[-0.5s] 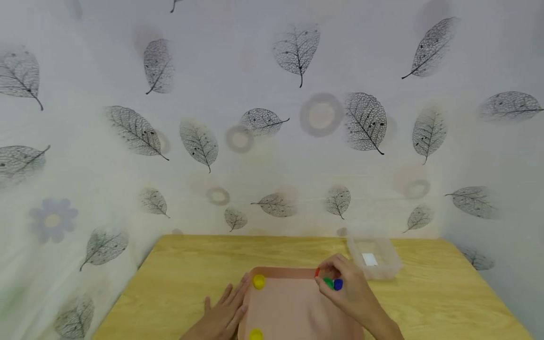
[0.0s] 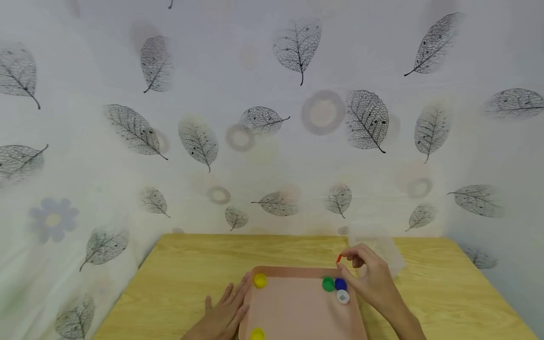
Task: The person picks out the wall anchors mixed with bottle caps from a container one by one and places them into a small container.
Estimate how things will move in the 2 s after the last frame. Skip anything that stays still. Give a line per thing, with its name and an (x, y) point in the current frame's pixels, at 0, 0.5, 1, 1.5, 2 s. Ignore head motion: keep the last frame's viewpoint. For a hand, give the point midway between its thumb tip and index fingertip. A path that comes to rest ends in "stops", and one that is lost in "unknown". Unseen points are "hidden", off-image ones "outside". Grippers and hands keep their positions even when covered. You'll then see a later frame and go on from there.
small red wall anchor: (339, 258) (360, 251) (373, 248) stops
right hand: (341, 262) (360, 255) (375, 252) stops

